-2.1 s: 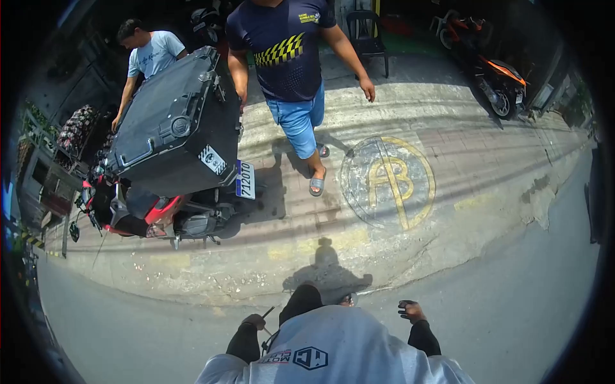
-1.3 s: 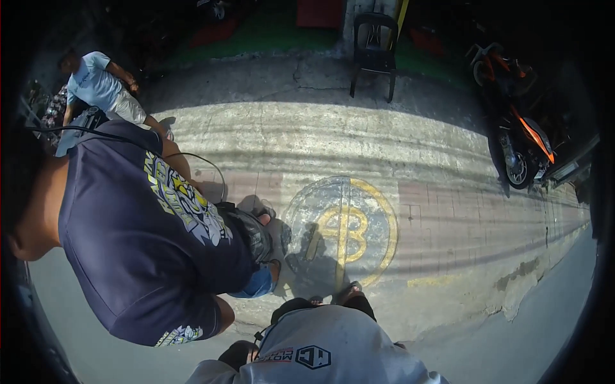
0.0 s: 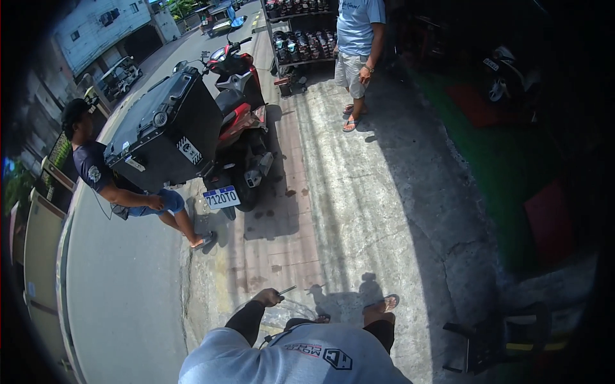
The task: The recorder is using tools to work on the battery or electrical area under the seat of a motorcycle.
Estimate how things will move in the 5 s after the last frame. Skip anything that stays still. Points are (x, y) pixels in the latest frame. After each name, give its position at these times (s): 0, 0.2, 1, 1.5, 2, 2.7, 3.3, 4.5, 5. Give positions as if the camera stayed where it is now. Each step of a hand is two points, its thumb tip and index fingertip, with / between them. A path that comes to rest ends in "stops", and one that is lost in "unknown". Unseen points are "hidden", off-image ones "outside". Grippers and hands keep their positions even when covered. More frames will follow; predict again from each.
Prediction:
metal T-handle socket wrench: (283, 293) (307, 277) (403, 189) (432, 99) (426, 73) (460, 22) (467, 30) (506, 77) (511, 56)
left hand: (283, 299)/(277, 300) (316, 287)/(305, 290) (407, 192)/(405, 199) (435, 102)/(431, 103) (428, 73)/(426, 76) (460, 21)/(459, 21) (467, 30)/(466, 31) (504, 73)/(504, 75) (512, 54)/(512, 55)
right hand: (387, 363)/(386, 362) (425, 327)/(423, 326) (489, 173)/(487, 173) (491, 164)/(490, 168) (510, 48)/(511, 48) (505, 18)/(507, 15) (501, 12)/(503, 10) (505, 57)/(508, 59) (500, 54)/(502, 55)

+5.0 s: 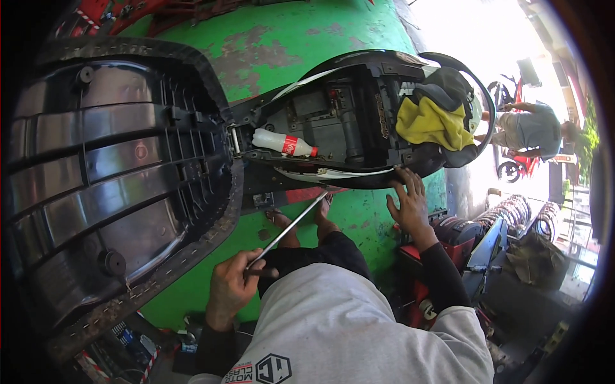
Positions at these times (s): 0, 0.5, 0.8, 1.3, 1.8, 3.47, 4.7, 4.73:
metal T-handle socket wrench: (283, 233) (324, 205) (339, 195) (350, 203) (307, 215) (328, 177) (352, 177) (352, 178)
left hand: (259, 264)/(256, 254) (304, 236)/(305, 222) (323, 219)/(319, 208) (331, 232)/(326, 226) (274, 250)/(271, 247) (301, 180)/(301, 179) (332, 189)/(339, 180) (333, 192)/(341, 182)
right hand: (393, 196)/(393, 181) (394, 180)/(396, 161) (391, 182)/(394, 164) (390, 164)/(398, 153) (375, 191)/(372, 171) (366, 192)/(362, 178) (471, 186)/(473, 178) (469, 187)/(470, 179)

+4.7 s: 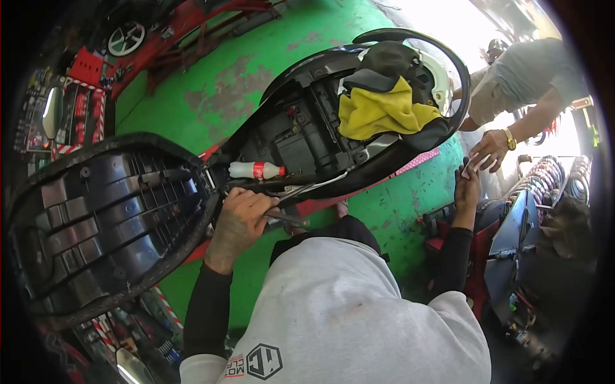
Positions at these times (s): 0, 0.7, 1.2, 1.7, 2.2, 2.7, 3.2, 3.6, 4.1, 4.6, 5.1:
metal T-handle socket wrench: (287, 196) (284, 202) (277, 196) (282, 198) (267, 198) (283, 208) (278, 198) (279, 201) (287, 210) (289, 212) (281, 204)
left hand: (271, 211)/(275, 202) (277, 218)/(278, 207) (267, 209)/(270, 200) (277, 212)/(279, 206) (256, 211)/(258, 209) (273, 223)/(273, 217) (277, 209)/(275, 208) (251, 199)/(278, 215) (298, 206)/(301, 201) (302, 207)/(302, 193) (297, 198)/(291, 194)
right hand: (470, 167)/(472, 157) (393, 244)/(389, 236) (394, 248)/(386, 235) (385, 224)/(386, 216) (357, 193)/(349, 180) (343, 175)/(353, 152) stops

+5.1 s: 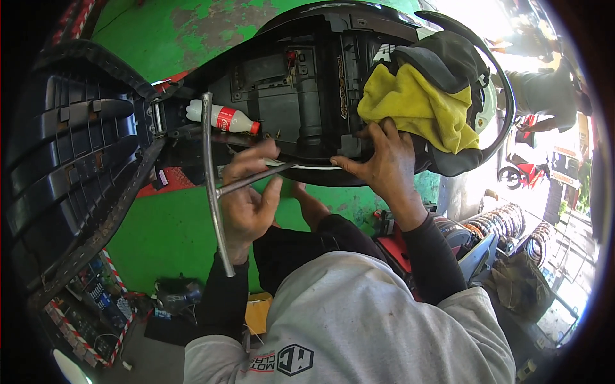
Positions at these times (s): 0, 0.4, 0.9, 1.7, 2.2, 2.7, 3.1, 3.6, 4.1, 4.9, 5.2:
metal T-handle socket wrench: (249, 180) (252, 182) (252, 180) (247, 180) (249, 187) (244, 184) (248, 188) (245, 184) (244, 188) (222, 170) (214, 161)
left hand: (274, 179)/(267, 170) (275, 181)/(271, 171) (280, 176)/(273, 159) (279, 173)/(270, 162) (283, 183)/(277, 168) (275, 181)/(270, 164) (281, 182)/(278, 166) (267, 179)/(258, 167) (267, 177)/(260, 166) (242, 166)/(234, 160) (228, 153)/(223, 153)

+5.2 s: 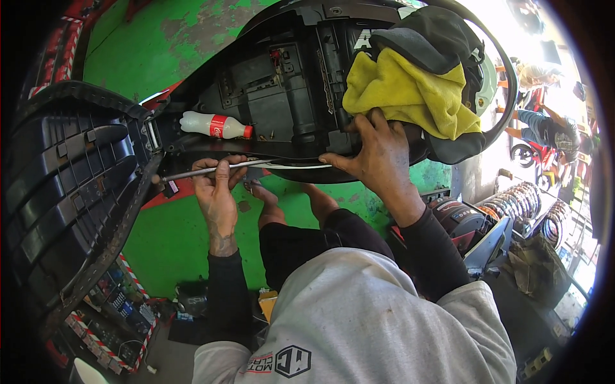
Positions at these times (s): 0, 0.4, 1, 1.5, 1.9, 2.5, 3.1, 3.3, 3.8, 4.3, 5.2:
metal T-handle socket wrench: (209, 170) (208, 171) (215, 177) (217, 184) (209, 165) (209, 164) (211, 164) (213, 162) (215, 166) (217, 171) (210, 185)
left hand: (222, 161)/(217, 162) (218, 162)/(212, 162) (231, 169)/(223, 168) (236, 173)/(228, 172) (219, 158)/(215, 157) (218, 156)/(215, 155) (217, 156)/(214, 155) (216, 155)/(213, 155) (219, 158)/(214, 158) (212, 167)/(208, 166) (195, 186)/(193, 185)

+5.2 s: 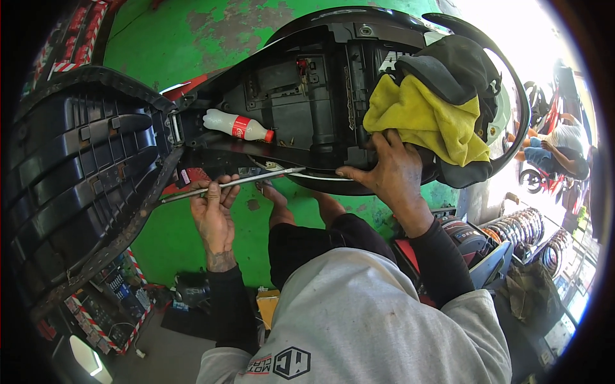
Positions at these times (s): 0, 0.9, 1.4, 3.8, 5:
metal T-handle socket wrench: (227, 184) (189, 202) (171, 216) hidden hidden
left hand: (213, 184)/(210, 182) (170, 219)/(164, 215) (158, 237)/(153, 235) (222, 168)/(223, 165) (302, 190)/(301, 171)
right hand: (344, 172)/(373, 147) (288, 141)/(291, 124) (267, 112)/(263, 117) (353, 209)/(353, 180) (334, 207)/(334, 180)

